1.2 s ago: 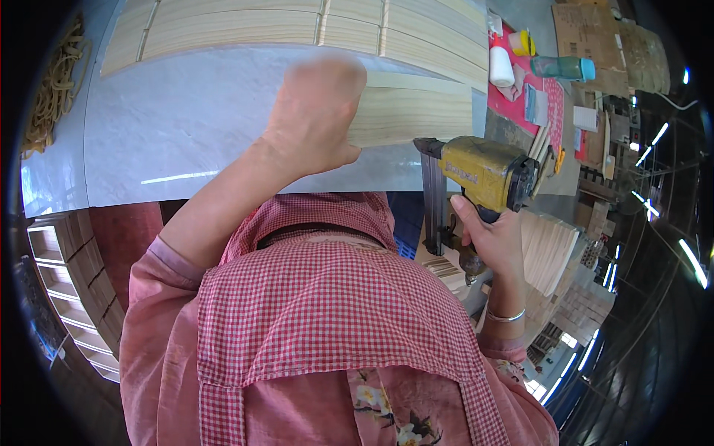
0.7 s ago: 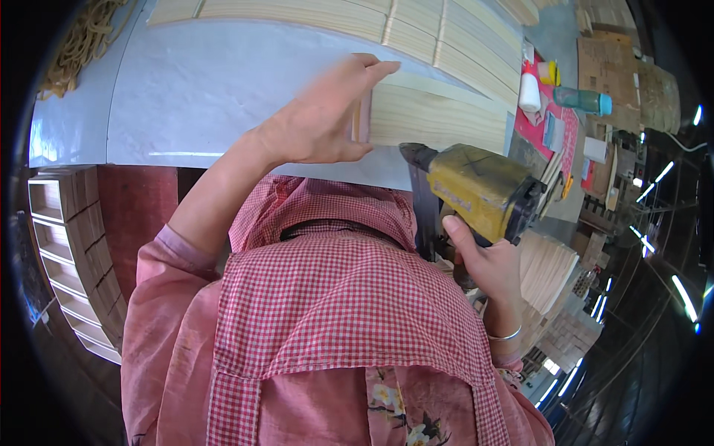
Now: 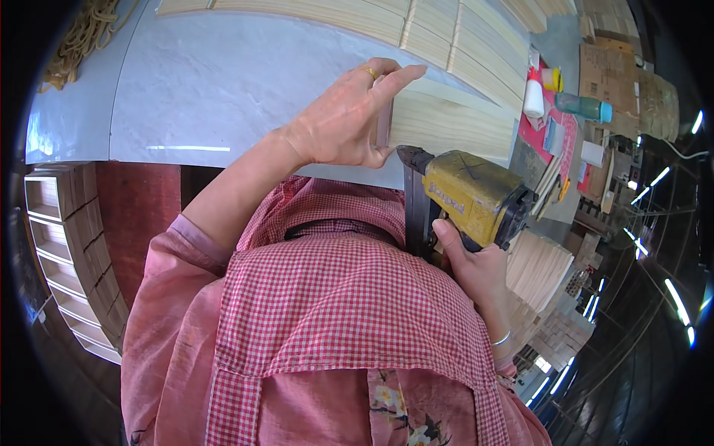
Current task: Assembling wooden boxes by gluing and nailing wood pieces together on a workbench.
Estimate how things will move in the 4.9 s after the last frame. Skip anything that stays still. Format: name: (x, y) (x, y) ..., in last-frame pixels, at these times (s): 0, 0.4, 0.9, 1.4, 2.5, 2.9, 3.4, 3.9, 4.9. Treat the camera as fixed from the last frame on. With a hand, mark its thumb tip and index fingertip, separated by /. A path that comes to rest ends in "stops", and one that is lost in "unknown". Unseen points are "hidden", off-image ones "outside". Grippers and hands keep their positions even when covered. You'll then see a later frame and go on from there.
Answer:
rectangular wooden box: (446, 125) (445, 111) (442, 108) (426, 112) (412, 121) (441, 121) (429, 122) (426, 120) (241, 37)
yellow pneumatic nail gun: (466, 203) (477, 173) (474, 161) (499, 139) (492, 109) (539, 136) (528, 131) (526, 129) (519, 161)
left hand: (376, 138)/(422, 69) (377, 143)/(421, 65) (377, 143)/(421, 67) (388, 136)/(397, 59) (387, 97)/(371, 81) (444, 148)/(461, 98) (436, 148)/(457, 101) (441, 132)/(455, 100) (197, 85)/(206, 86)
right hand: (439, 227)/(449, 209) (450, 204)/(460, 179) (446, 191)/(455, 166) (474, 170)/(481, 147) (477, 138)/(482, 126) (525, 149)/(525, 157) (518, 146)/(517, 150) (513, 148)/(513, 154) (510, 174)/(527, 169)

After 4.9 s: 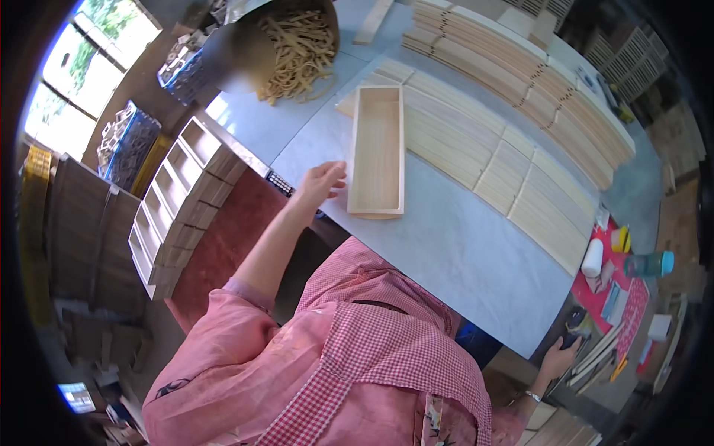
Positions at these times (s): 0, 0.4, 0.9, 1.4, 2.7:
rectangular wooden box: (377, 151) (379, 156) (321, 138) (167, 202) (150, 270)
yellow pneumatic nail gun: (573, 328) (575, 326) (572, 310) hidden hidden
left hand: (342, 163)/(347, 170) (351, 188)/(346, 193) (296, 201)/(297, 186) (184, 228)/(182, 221) (154, 288)/(157, 289)
right hand: (561, 341)/(579, 337) (565, 337)/(580, 336) (559, 319)/(574, 317) (517, 223)/(531, 211) (485, 229)/(499, 204)

